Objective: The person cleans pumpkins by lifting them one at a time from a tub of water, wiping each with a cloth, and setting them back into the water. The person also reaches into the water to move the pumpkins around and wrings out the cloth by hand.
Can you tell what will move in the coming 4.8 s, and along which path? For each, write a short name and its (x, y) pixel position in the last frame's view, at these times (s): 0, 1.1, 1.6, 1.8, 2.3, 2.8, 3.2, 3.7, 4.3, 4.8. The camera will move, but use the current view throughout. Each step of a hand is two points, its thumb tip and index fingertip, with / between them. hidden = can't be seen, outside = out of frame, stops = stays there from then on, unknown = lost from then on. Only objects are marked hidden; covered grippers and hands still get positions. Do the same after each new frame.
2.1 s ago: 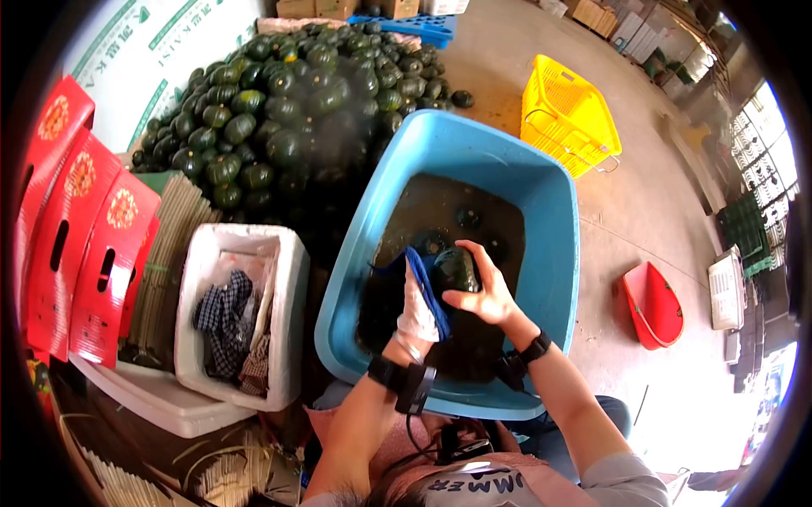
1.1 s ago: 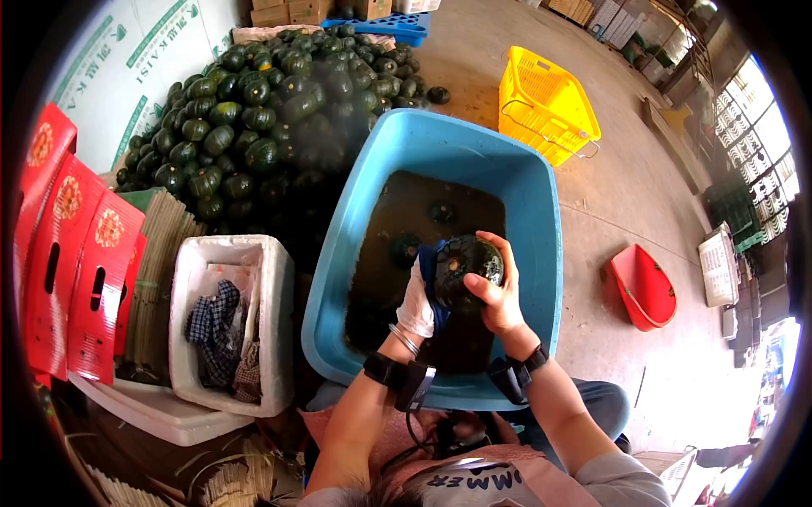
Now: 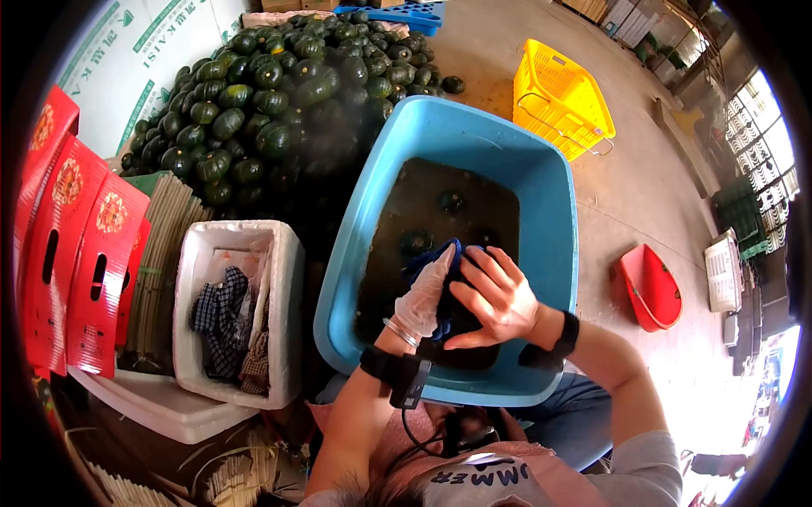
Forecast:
blue cloth: (441, 264) (452, 292) (447, 274) (448, 262) (419, 270) (422, 303) (421, 257) (446, 293) (419, 271) (419, 262)
dark green pumpkin: (467, 289) (491, 156) hidden hidden hidden hidden hidden hidden hidden hidden
dark green pumpkin: (485, 238) (485, 238) (471, 237) (466, 243) (432, 277) (440, 270) (473, 273) (468, 275) (472, 262) (481, 275)
left hand: (458, 264)/(470, 246) (423, 248)/(455, 250) (409, 240)/(446, 248) (423, 250)/(434, 238) (383, 237)/(433, 260) (417, 242)/(437, 237) (446, 247)/(454, 254) (424, 241)/(470, 243) (464, 262)/(467, 252) (459, 257)/(465, 253)
right hand: (448, 328)/(464, 271) (539, 145)/(503, 150) (462, 255)/(482, 227) (471, 256)/(466, 254) (425, 283)/(423, 247) (469, 286)/(491, 215) (493, 258)/(484, 233) (453, 303)/(449, 278) (542, 259)/(525, 222) (472, 304)/(491, 246)

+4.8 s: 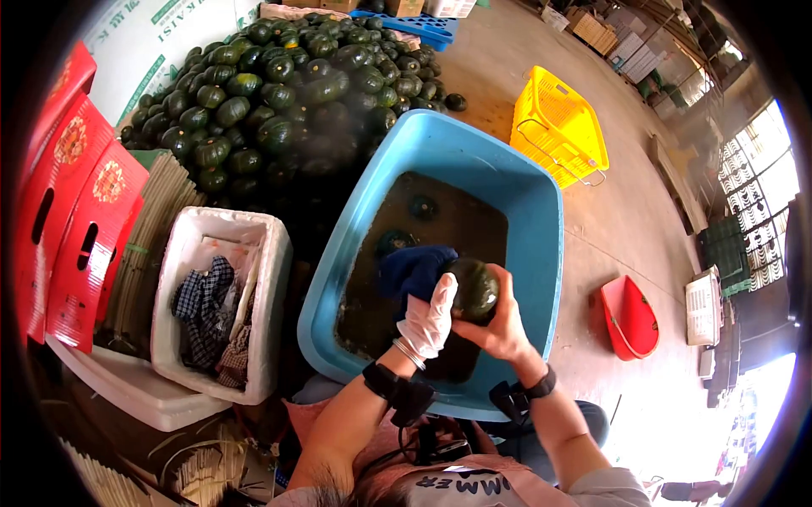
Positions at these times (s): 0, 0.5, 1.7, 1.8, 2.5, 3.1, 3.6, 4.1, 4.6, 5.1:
blue cloth: (411, 271) (442, 317) (416, 277) (418, 291) (433, 285) (435, 266) (442, 260) (436, 283) (409, 287) (375, 255)
dark green pumpkin: (468, 290) (502, 288) hidden hidden hidden hidden hidden hidden hidden hidden
dark green pumpkin: (396, 243) (396, 243) (464, 253) (456, 271) (474, 283) (481, 271) (460, 296) (487, 340) hidden hidden
left hand: (452, 270)/(456, 267) (437, 273)/(443, 294) (429, 268)/(441, 265) (422, 259)/(453, 257) (453, 264)/(467, 262) (452, 262)/(460, 250) (406, 242)/(469, 253) (407, 242)/(439, 246) (399, 238)/(394, 272) (372, 246)/(386, 244)
right hand: (458, 317)/(482, 263) (505, 262)/(495, 266) (465, 263)/(465, 227) (451, 296)/(464, 237) (458, 298)/(483, 245) (476, 289)/(504, 239) (445, 342)/(469, 255) (490, 327)/(477, 323) (447, 185)/(446, 179) (409, 209)/(408, 184)

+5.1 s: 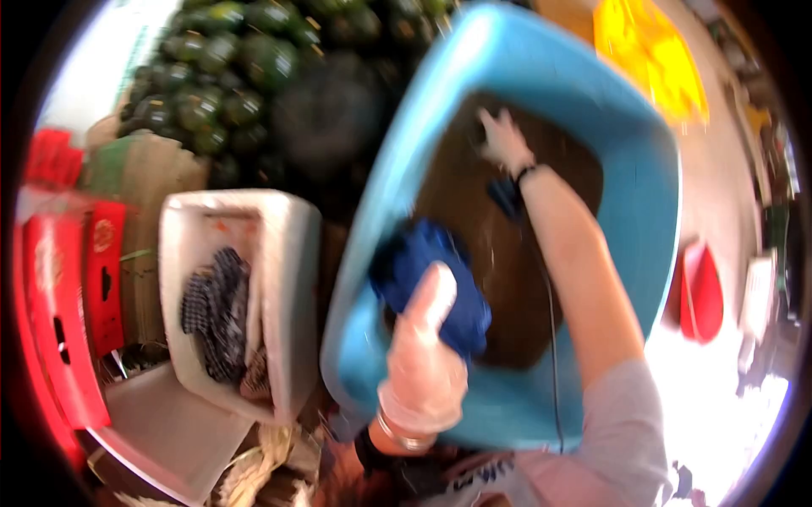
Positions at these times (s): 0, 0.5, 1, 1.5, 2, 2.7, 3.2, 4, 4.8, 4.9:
blue cloth: (429, 279) (482, 309) (513, 363) (535, 409) (500, 316) (554, 321) (498, 319) (533, 375) (428, 313) (412, 306)
dark green pumpkin: (486, 132) (512, 247) (560, 334) (584, 388) (570, 371) (560, 394) (565, 375) (583, 328) hidden hidden
left hand: (423, 269)/(448, 250) (455, 259)/(490, 256) (476, 300)/(566, 293) (557, 307)/(574, 306) (537, 360)/(547, 314) (539, 326)/(550, 312) (543, 315)/(545, 320) (521, 305)/(554, 302) (304, 347)/(406, 224) (271, 336)/(382, 212)
right hand: (478, 144)/(476, 109) (529, 227)/(506, 202) (531, 319)/(572, 272) (544, 414)/(599, 310) (548, 365)/(585, 309) (528, 420)/(592, 361) (566, 366)/(575, 360) (605, 272)/(575, 279) (421, 252)/(428, 248) (416, 272)/(435, 268)

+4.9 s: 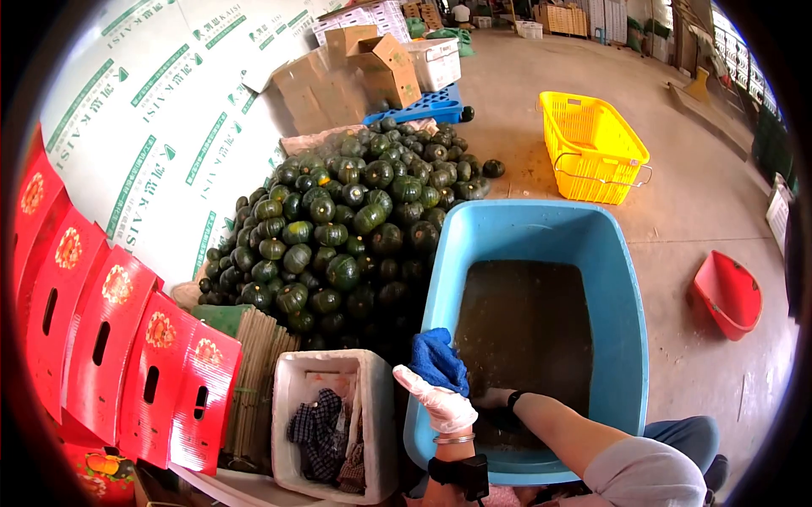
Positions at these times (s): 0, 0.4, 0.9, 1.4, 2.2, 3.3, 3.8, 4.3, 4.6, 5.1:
blue cloth: (439, 360) (465, 358) (512, 358) (533, 413) (508, 380) (516, 371) (517, 384) (531, 370) (516, 371) (522, 371)
dark green pumpkin: hidden (524, 384) (542, 378) (545, 378) (550, 383) (540, 403) (573, 363) (582, 353) (576, 367) (570, 376)
left hand: (385, 370)/(422, 331) (407, 351)/(454, 328) (514, 350)/(523, 352) (497, 353)/(536, 353) (522, 364)/(529, 362) (494, 356)/(527, 341) (572, 390)/(564, 389) (574, 387)/(562, 358) (536, 348)/(538, 356) (560, 360)/(552, 363)
right hand: (465, 393)/(481, 392) (518, 399)/(530, 372) (527, 401)/(546, 352) (533, 390)/(560, 351) (535, 407)/(559, 357) (553, 418)/(526, 395) (593, 329)/(561, 339) (606, 321)/(565, 327) (607, 336)/(563, 341) (600, 345)/(558, 356)

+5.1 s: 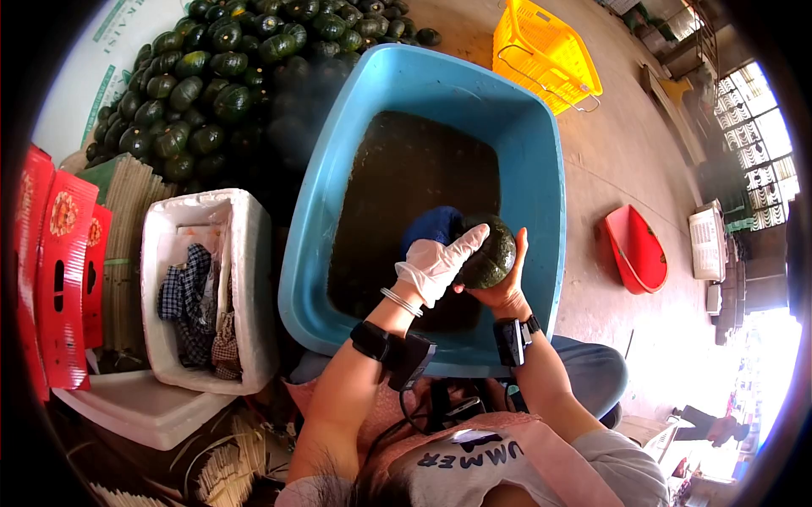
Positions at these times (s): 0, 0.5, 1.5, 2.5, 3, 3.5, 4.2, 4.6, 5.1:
blue cloth: (431, 229) (423, 230) (371, 244) (426, 246) (426, 299) (472, 281) (483, 252) (460, 251) (466, 260)
dark green pumpkin: (485, 251) (482, 226) (481, 265) hidden hidden hidden hidden hidden hidden
left hand: (484, 225)/(467, 230) (464, 217)/(455, 216) (417, 241)/(406, 252) (412, 252)/(407, 247) (428, 311)/(408, 277) (442, 307)/(411, 247) (499, 236)/(503, 223) (469, 228)/(464, 223) (468, 229)/(455, 223)
right hand: (524, 226)/(475, 223) (512, 201)/(474, 200) (462, 249)/(480, 231) (414, 267)/(400, 233) (446, 291)/(447, 283) (475, 265)/(466, 263) (494, 236)/(467, 225) (480, 203)/(459, 208) (478, 233)/(481, 230)

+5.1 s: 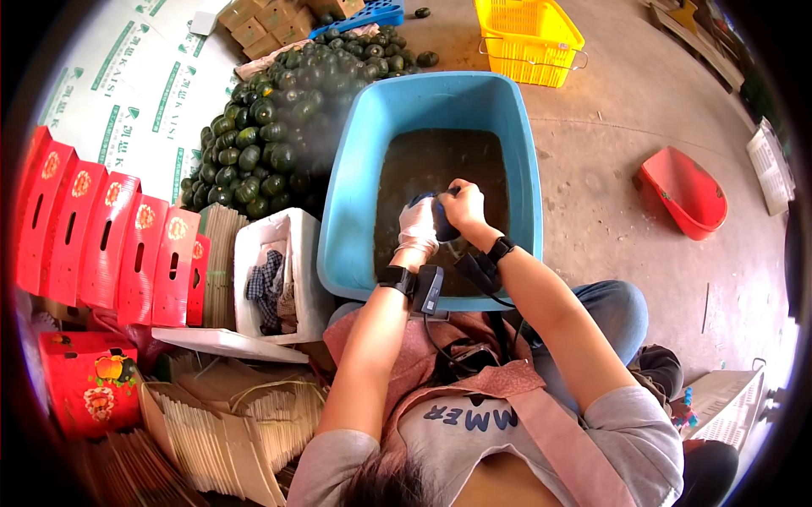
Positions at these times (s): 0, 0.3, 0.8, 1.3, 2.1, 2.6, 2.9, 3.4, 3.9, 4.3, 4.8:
blue cloth: (440, 215) (447, 202) (466, 216) (461, 192) (425, 233) (428, 243) (415, 203) (399, 176) (424, 153) (383, 233) (363, 227)
left hand: (429, 191)/(427, 191) (421, 189)/(442, 190) (467, 223)/(458, 189) (449, 180)/(432, 170) (445, 236)/(444, 230) (447, 233)/(448, 227) (385, 183)/(402, 191) (397, 199)/(358, 168) (388, 187)/(399, 198) (379, 197)/(391, 211) (381, 196)/(354, 177)
right hand: (439, 192)/(446, 190) (467, 180)/(475, 187) (473, 197)/(457, 199) (453, 186)/(475, 187) (401, 226)/(407, 226) (398, 230)/(401, 227) (404, 181)/(409, 177) (407, 186)/(405, 156) (428, 144)/(434, 133) (368, 221)/(381, 173) (390, 187)/(385, 186)

